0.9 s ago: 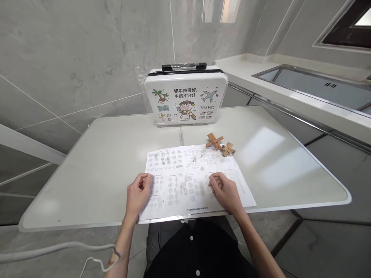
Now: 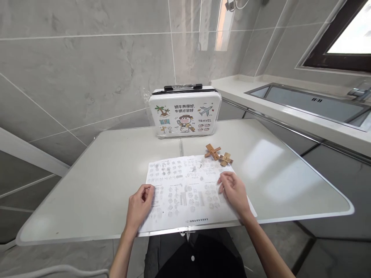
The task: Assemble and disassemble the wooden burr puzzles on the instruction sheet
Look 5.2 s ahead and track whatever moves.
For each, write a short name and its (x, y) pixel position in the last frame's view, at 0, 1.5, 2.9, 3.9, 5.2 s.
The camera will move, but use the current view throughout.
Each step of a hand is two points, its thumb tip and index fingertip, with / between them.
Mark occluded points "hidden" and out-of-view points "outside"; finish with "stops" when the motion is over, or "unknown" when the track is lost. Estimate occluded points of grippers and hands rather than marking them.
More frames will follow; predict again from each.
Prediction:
light wooden burr puzzle: (225, 160) (186, 167) (184, 165) (182, 165) (182, 169)
left hand: (154, 188)/(153, 193) (190, 177)/(189, 160) (188, 175)/(184, 163) (175, 166)/(173, 171) (189, 175)/(185, 162)
right hand: (221, 174)/(221, 176) (189, 172)/(186, 174) (191, 164)/(188, 161) (192, 165)/(195, 166) (190, 171)/(189, 172)

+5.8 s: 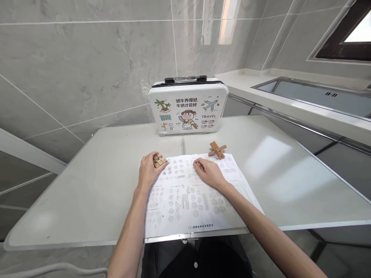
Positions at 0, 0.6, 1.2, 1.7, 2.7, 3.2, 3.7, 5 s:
flat brown notched puzzle piece: (217, 150) (216, 147) (202, 149) (191, 170) stops
flat brown slotted puzzle piece: (217, 151) (217, 149) (202, 150) (191, 173) stops
flat brown notched puzzle piece: (218, 151) (220, 149) (203, 150) (190, 171) stops
left hand: (166, 163)/(160, 155) (170, 161)/(164, 152) (187, 167)/(184, 159) (195, 191)/(197, 161) (197, 181)/(189, 159) (197, 182)/(190, 160) (195, 180)/(189, 159) (194, 177)/(190, 157)
right hand: (196, 164)/(195, 169) (210, 146)/(204, 154) (203, 154)/(210, 164) (196, 175)/(210, 181) (193, 163)/(194, 167) stops

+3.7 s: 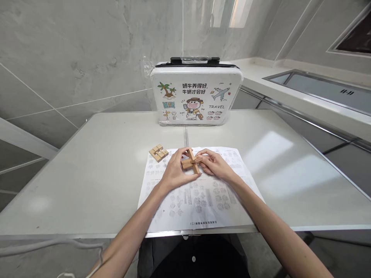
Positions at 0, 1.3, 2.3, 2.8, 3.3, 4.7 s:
flat brown notched puzzle piece: (192, 161) (195, 163) (192, 161) (189, 158) (170, 145) (170, 158)
flat brown slotted puzzle piece: (193, 162) (195, 163) (190, 156) (189, 156) (191, 155) (197, 146)
flat brown notched puzzle piece: (190, 162) (191, 163) (189, 159) (192, 158) (194, 155) (200, 148)
left hand: (199, 174)/(193, 151) (198, 171)/(195, 149) (199, 170)/(189, 146) (197, 169)/(187, 145) (181, 150)/(166, 136) (173, 166)/(175, 148)
right hand: (199, 157)/(196, 158) (201, 157)/(198, 157) (199, 159)/(197, 157) (199, 158)/(198, 156) (201, 154)/(200, 153) (207, 148)/(207, 147)

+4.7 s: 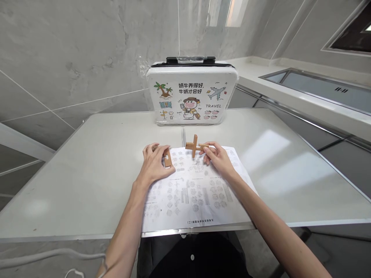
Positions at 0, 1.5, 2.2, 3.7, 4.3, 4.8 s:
flat brown notched puzzle piece: (168, 158) hidden hidden hidden (175, 162) hidden
flat brown slotted puzzle piece: (194, 146) (173, 153) (179, 154) (181, 159) (178, 156) (177, 156)
flat brown notched puzzle piece: (197, 148) (189, 153) (193, 152) (187, 158) (184, 157) (183, 155)
left hand: (170, 166)/(172, 149) (174, 150)/(173, 143) (181, 154)/(178, 151) (183, 160)/(185, 154) (185, 168)/(186, 155) (184, 163)/(187, 155)
right hand: (204, 147)/(204, 147) (199, 152)/(198, 152) (197, 152)/(203, 157) (189, 168)/(189, 162) (191, 164)/(184, 159) (191, 164)/(186, 157)

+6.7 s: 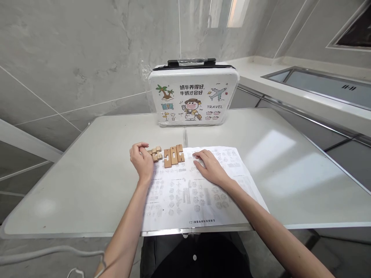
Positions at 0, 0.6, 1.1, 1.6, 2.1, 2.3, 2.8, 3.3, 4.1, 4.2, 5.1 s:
light wooden burr puzzle: (155, 154) (153, 152) (154, 154) (179, 152) (204, 153) (205, 152) (203, 154) (203, 151) (207, 153) (206, 153) (203, 154)
left hand: (141, 149)/(148, 148) (161, 152)/(156, 144) (163, 157)/(156, 145) (190, 159)/(182, 142) (211, 163)/(203, 140) (209, 158)/(198, 141) (197, 159)/(191, 148) (200, 154)/(192, 150) (189, 151)/(194, 151) (188, 151)/(190, 153) (172, 134)/(172, 134)
right hand: (196, 161)/(192, 157) (196, 160)/(193, 158) (196, 161)/(192, 158) (196, 154)/(193, 153) (206, 143)/(197, 146) (207, 144)/(198, 144) (203, 149)/(199, 146) (203, 149)/(200, 144) (205, 146)/(200, 148) (204, 148)/(199, 150) (204, 145)/(196, 153)

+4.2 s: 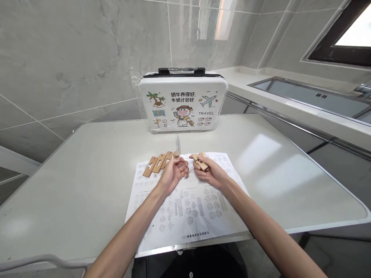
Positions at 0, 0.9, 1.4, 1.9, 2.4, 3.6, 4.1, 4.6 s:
light wooden burr puzzle: (200, 162) (196, 164) (196, 163) (197, 159) (179, 155) (191, 160) (190, 160) (192, 165)
light notched wooden bar: hidden hidden hidden (202, 165) (207, 156) (211, 155) (210, 155) (208, 156)
left hand: (181, 160)/(183, 161) (165, 142)/(165, 142) (195, 159)/(189, 158) (200, 157)/(195, 157) (190, 155)/(183, 158) (201, 167)/(190, 149) (197, 163)/(193, 152) (191, 157)/(196, 158)
right hand: (197, 156)/(192, 158) (198, 153)/(189, 161) (200, 150)/(192, 163) (202, 148)/(192, 162) (193, 159)/(202, 162) (199, 154)/(204, 164) (198, 154)/(203, 165) (196, 156)/(200, 168)

